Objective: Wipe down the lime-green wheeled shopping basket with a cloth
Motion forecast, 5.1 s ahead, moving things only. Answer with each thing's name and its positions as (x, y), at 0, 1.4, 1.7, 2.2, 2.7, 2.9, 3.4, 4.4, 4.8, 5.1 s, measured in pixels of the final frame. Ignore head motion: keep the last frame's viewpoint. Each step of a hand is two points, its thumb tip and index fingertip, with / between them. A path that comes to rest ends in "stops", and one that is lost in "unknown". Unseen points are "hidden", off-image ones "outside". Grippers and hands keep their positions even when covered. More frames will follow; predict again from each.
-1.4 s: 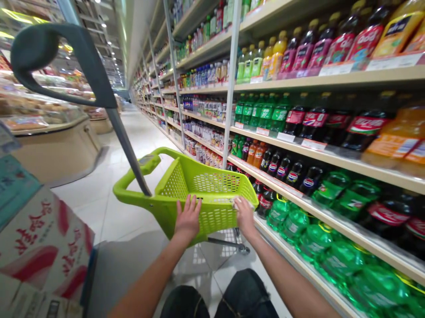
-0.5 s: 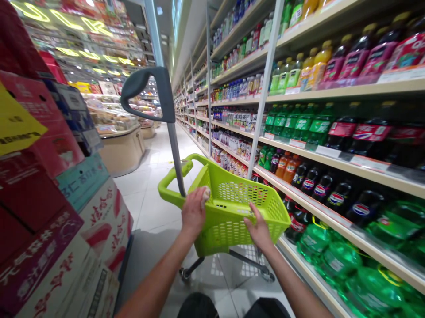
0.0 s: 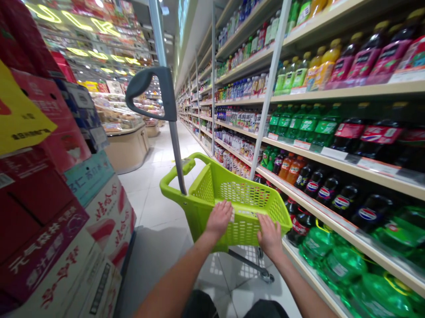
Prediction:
lime-green wheeled shopping basket: (227, 205) (225, 201) (224, 202) (226, 203) (226, 205) (225, 205) (225, 204) (220, 201) (224, 203) (236, 204)
floral cloth: (228, 212) (215, 237) (236, 215) (257, 216) (266, 217) (266, 219) (235, 277) stops
floral cloth: hidden (246, 212) (246, 212) (246, 212) (246, 212) (246, 212) (246, 212) (242, 203) (249, 217) (230, 215)
left hand: (226, 214)/(232, 207) (215, 220)/(221, 218) (205, 207)/(210, 196) (215, 214)/(219, 203) (215, 217)/(221, 205) (214, 216)/(218, 204) (233, 245)/(240, 235) (217, 216)/(219, 208) (242, 210)/(243, 211) (233, 207)/(224, 211)
right hand: (261, 230)/(256, 214) (223, 236)/(216, 220) (247, 217)/(239, 208) (261, 220)/(255, 211) (275, 214)/(271, 207) (276, 210)/(268, 209) (261, 221)/(255, 217) (241, 197)/(240, 201) (276, 219)/(271, 217) (259, 292)/(258, 295)

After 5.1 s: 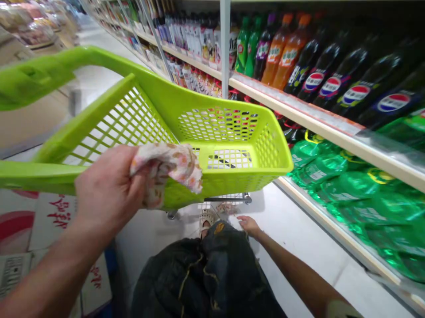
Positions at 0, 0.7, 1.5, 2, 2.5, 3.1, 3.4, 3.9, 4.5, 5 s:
lime-green wheeled shopping basket: (179, 146) (185, 141) (126, 157) (126, 157) (126, 157) (143, 160) (155, 153) (165, 158) (169, 160) (156, 180)
floral cloth: (226, 211) (251, 216) outside (146, 295) (134, 286) (183, 166) (188, 161) (273, 159) (233, 162) (136, 182)
left hand: (156, 157)/(145, 168) (160, 144)/(151, 145) (150, 244)/(170, 210) (87, 241)/(118, 193) (80, 215)/(87, 213) (84, 180)/(101, 149) (101, 183)/(112, 155) (120, 191)/(125, 156) (130, 214)/(139, 166) outside
right hand: (238, 218)/(236, 220) (257, 204)/(260, 212) (294, 156)/(314, 141) (242, 183)/(237, 170) (184, 210)/(193, 220) (191, 173)/(187, 153) (191, 164)/(186, 148) (263, 163)/(259, 147) (234, 168)/(223, 152) (152, 180)/(135, 164)

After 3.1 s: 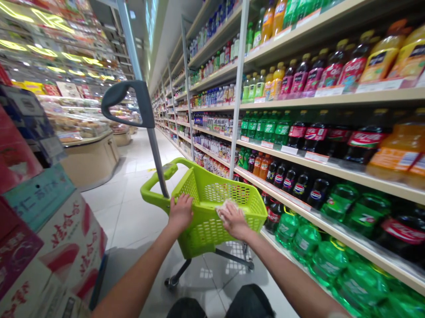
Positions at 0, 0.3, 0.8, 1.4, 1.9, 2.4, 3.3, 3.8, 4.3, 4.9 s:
lime-green wheeled shopping basket: (207, 208) (207, 206) (208, 210) (211, 211) (212, 216) (208, 222) (216, 215) (216, 214) stops
floral cloth: (226, 210) (222, 212) (261, 217) (242, 215) (207, 215) (159, 173) (188, 206) (211, 215) (244, 227) (258, 226)
left hand: (189, 212)/(195, 201) (189, 215)/(194, 204) (194, 221)/(197, 205) (198, 232)/(205, 210) (152, 217)/(156, 198) (153, 224)/(157, 199) (161, 222)/(164, 198) (193, 229)/(200, 211) (198, 231)/(202, 210) (207, 235)/(213, 215)
right hand: (226, 216)/(224, 207) (222, 214)/(219, 206) (258, 220)/(255, 211) (242, 221)/(236, 211) (208, 218)/(202, 209) (159, 187)/(149, 183) (188, 216)/(179, 208) (216, 224)/(208, 214) (244, 235)/(236, 226) (263, 237)/(255, 229)

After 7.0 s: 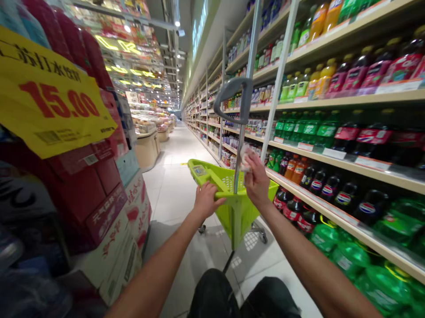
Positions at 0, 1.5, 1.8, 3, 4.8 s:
lime-green wheeled shopping basket: (236, 194) (230, 208) (229, 208) (229, 202) (239, 211)
floral cloth: (248, 159) (221, 191) (227, 193) (267, 203) (270, 203)
left hand: (223, 199)/(219, 194) (217, 187)/(214, 184) (214, 181)/(216, 175) (271, 207)/(265, 203) (270, 211)/(264, 205)
right hand: (247, 173)/(243, 163) (249, 197)/(247, 191) (248, 197)/(245, 193) (286, 198)/(284, 184) unknown

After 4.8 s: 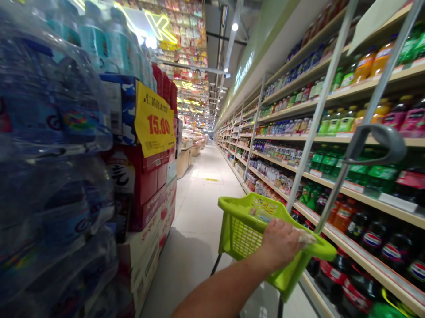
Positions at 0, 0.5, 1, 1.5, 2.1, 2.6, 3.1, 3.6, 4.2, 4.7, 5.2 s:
lime-green wheeled shopping basket: (266, 237) (272, 237) (266, 239) (271, 245) (271, 242) (268, 239) (267, 239) (266, 237) (269, 233) (265, 231) (263, 231)
floral cloth: (302, 238) (256, 210) (233, 204) (231, 211) (240, 208) (267, 217) (281, 225) (292, 226) (313, 243) (278, 218) (281, 218)
left hand: (302, 246)/(295, 238) (257, 213)/(257, 211) (230, 195)/(230, 201) (232, 201)/(233, 209) (241, 208)/(244, 209) (264, 217)/(268, 215) (279, 229)/(284, 225) (289, 232)/(292, 226) (257, 218)/(261, 212) stops

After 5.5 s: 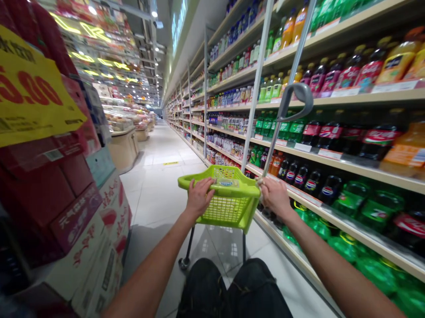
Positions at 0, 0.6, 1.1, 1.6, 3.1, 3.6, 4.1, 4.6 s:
lime-green wheeled shopping basket: (224, 196) (228, 193) (224, 191) (226, 179) stops
floral cloth: (260, 184) (256, 180) (254, 177) (259, 172) (226, 169) (238, 173) stops
left hand: (213, 189)/(216, 181) (217, 189)/(219, 180) (212, 182)/(214, 176) (213, 177)/(215, 171) (210, 180)/(215, 174) (238, 178)/(239, 169) (241, 180)/(241, 171) (235, 177)/(236, 170)
right hand: (257, 185)/(252, 182) (255, 183)/(252, 180) (252, 177)/(251, 178) (259, 173)/(255, 172) (225, 179)/(218, 174) (243, 175)/(242, 164) (245, 175)/(243, 165) (244, 177)/(243, 167)

